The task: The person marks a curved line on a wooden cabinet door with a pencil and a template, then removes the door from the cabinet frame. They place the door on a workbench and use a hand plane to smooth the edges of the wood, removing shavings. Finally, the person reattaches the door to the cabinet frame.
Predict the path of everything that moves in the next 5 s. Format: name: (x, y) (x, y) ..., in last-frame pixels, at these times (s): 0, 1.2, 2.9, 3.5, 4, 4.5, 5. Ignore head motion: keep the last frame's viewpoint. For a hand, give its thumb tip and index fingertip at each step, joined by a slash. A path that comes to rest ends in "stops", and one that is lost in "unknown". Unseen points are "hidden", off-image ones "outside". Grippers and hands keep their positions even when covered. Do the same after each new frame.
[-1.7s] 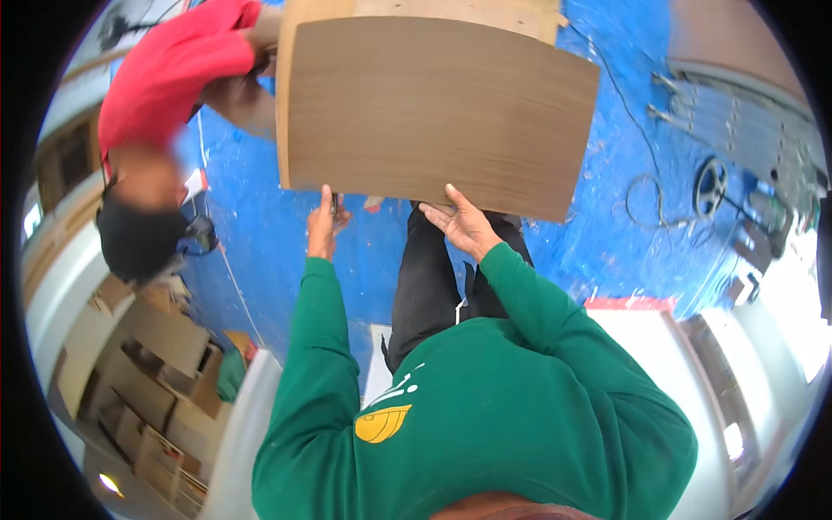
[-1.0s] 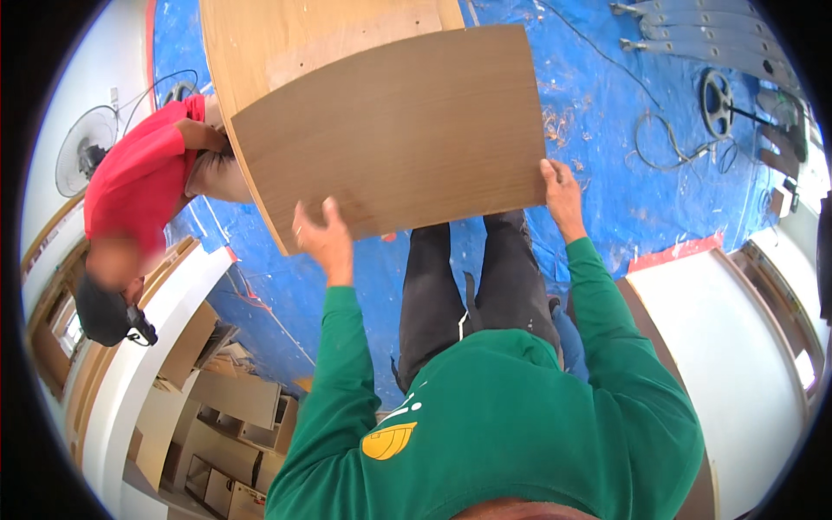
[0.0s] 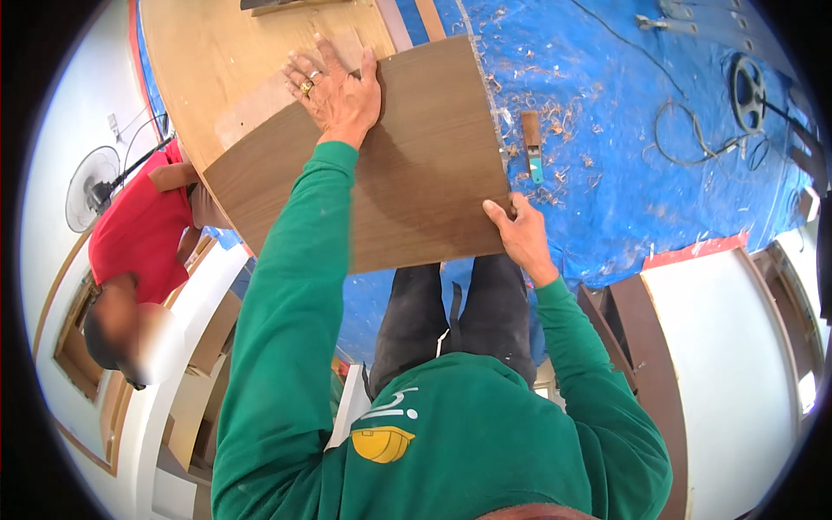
brown wood-grain cabinet door panel: (370, 162) (376, 185) (370, 187) (289, 231) (366, 173) (383, 178) (407, 176)
wooden hand plane with teal blade: (532, 136) (532, 136) (532, 136) (531, 121) (531, 161) (556, 221) (543, 132)
left hand: (369, 54)/(313, 40) (362, 53)/(317, 38) (305, 47)/(282, 35) (265, 60)/(260, 48) (309, 50)/(277, 42) (360, 64)/(308, 52) (392, 68)/(329, 56)
right hand: (489, 202)/(502, 204) outside/(521, 9) (585, 116)/(599, 117) (527, 148)/(514, 134) (550, 160)/(550, 145) (546, 247)/(542, 246) (550, 175)/(527, 180)

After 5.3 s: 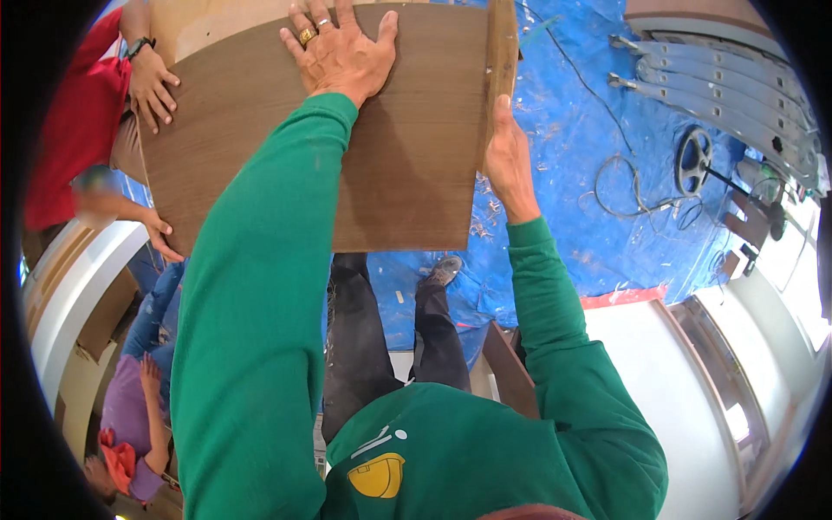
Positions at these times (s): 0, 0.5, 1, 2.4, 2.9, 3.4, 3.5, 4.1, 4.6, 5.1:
brown wood-grain cabinet door panel: (358, 130) (354, 125) hidden hidden (347, 127) (344, 137) (344, 136) (344, 123) (354, 126) (341, 121)
wooden hand plane with teal blade: (501, 65) (493, 31) (488, 204) (493, 167) (504, 106) (504, 101) (505, 100) (516, 150) outside (486, 208)
right hand: (508, 96)/(479, 113) (504, 21)/(485, 52) (466, 246)/(461, 252) (471, 214)/(466, 224) (480, 157)/(479, 177) (496, 46)/(484, 65) (486, 104)/(482, 122) (493, 198)/(484, 179) (510, 4)/(486, 33) (471, 248)/(467, 232)

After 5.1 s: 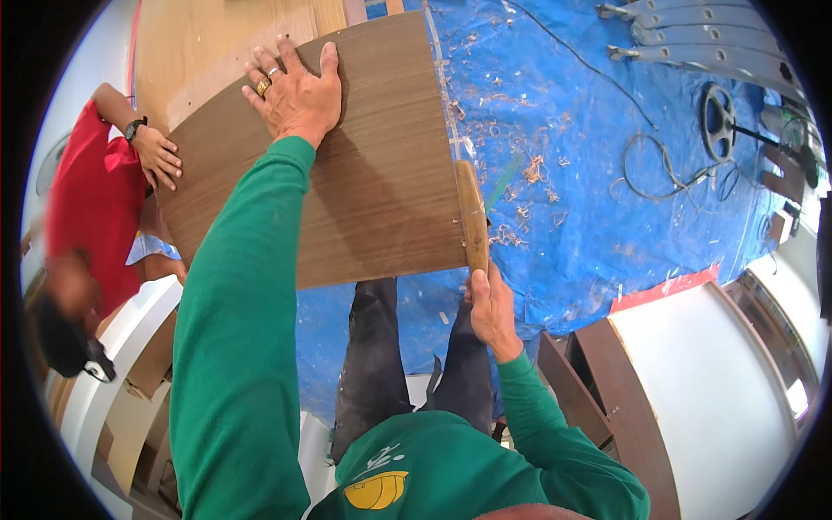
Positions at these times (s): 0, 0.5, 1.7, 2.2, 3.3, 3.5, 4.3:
wooden hand plane with teal blade: (473, 221) (441, 23) (441, 9) (466, 199) (456, 94) (446, 22) (452, 76)
right hand: (480, 264)/(479, 247) (450, 5)/(450, 9) (445, 10)/(454, 2) (475, 245)/(481, 221) (466, 149)/(464, 142) (451, 21)/(449, 41) (463, 124)/(462, 122)

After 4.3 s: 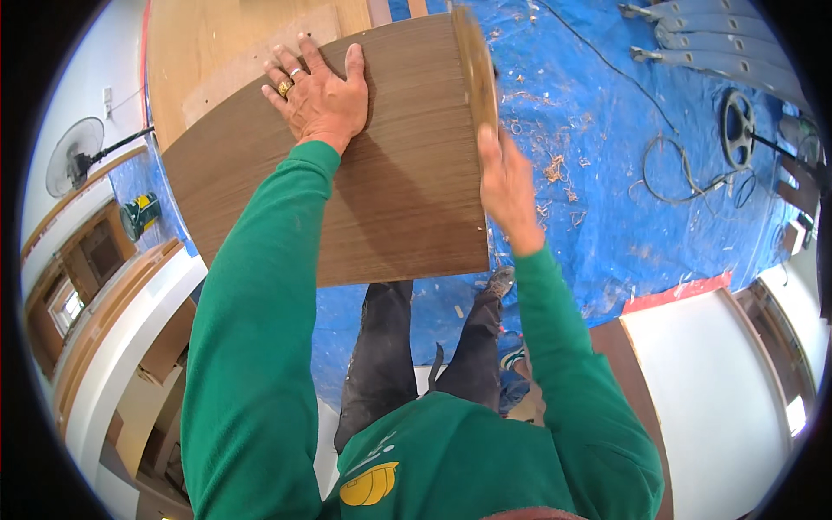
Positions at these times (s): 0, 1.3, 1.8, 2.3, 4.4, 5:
brown wood-grain cabinet door panel: (346, 159) (351, 171) (330, 175) (330, 175) (352, 208) (346, 178)
wooden hand plane with teal blade: (478, 78) (519, 301) (503, 360) (509, 314) (507, 260) (498, 256)
left hand: (358, 50)/(300, 36) (342, 30)/(297, 18) (459, 285)/(498, 260) (500, 363)/(499, 335) (342, 114)/(283, 95) (352, 106)/(294, 84)
right hand: (489, 129)/(487, 124) (520, 332)/(504, 332) (499, 389)/(495, 388) (524, 393)/(505, 388) (523, 307)/(509, 269) (512, 298)/(498, 262)

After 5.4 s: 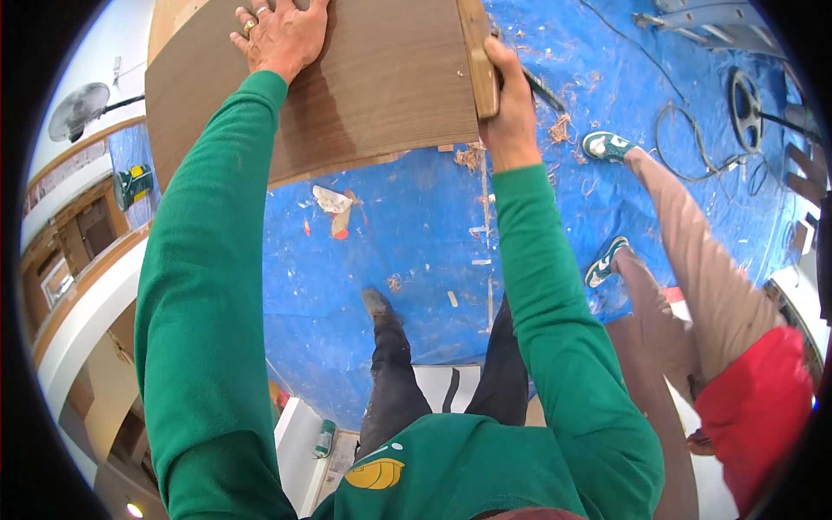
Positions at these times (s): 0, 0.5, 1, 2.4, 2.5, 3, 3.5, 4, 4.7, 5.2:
wooden hand plane with teal blade: (478, 39) (491, 153) (483, 79) (484, 82) (488, 129) (473, 26) (479, 130) (477, 32) (459, 13) outside
right hand: (500, 55)/(473, 51) (515, 213)/(498, 174) (505, 99)/(481, 84) (508, 104)/(486, 85) (514, 170)/(494, 132) outside (508, 168)/(488, 133) (493, 10)/(469, 6) (490, 41)/(473, 26) outside

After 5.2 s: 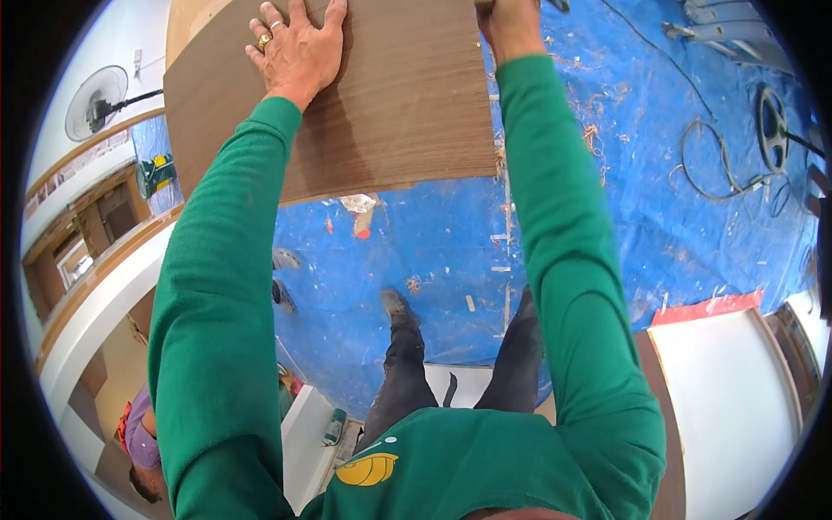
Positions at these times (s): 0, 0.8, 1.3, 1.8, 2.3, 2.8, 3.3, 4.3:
brown wood-grain cabinet door panel: (335, 88) (333, 86) (342, 113) (342, 115) (318, 72) (318, 72) (304, 72) hidden
wooden hand plane with teal blade: (485, 6) (509, 186) (532, 25) (564, 159) (587, 291) (655, 265) (572, 39) (496, 27)
left hand: (342, 0)/outside outside outside (351, 4)/outside (519, 210)/(568, 181) (603, 346)/(597, 291) (390, 1)/outside unknown
right hand: outside (531, 238)/(518, 181) outside (596, 196)/(564, 174) (630, 333)/(587, 291) (622, 304)/(615, 267) (566, 45)/(559, 73) outside/(494, 2)

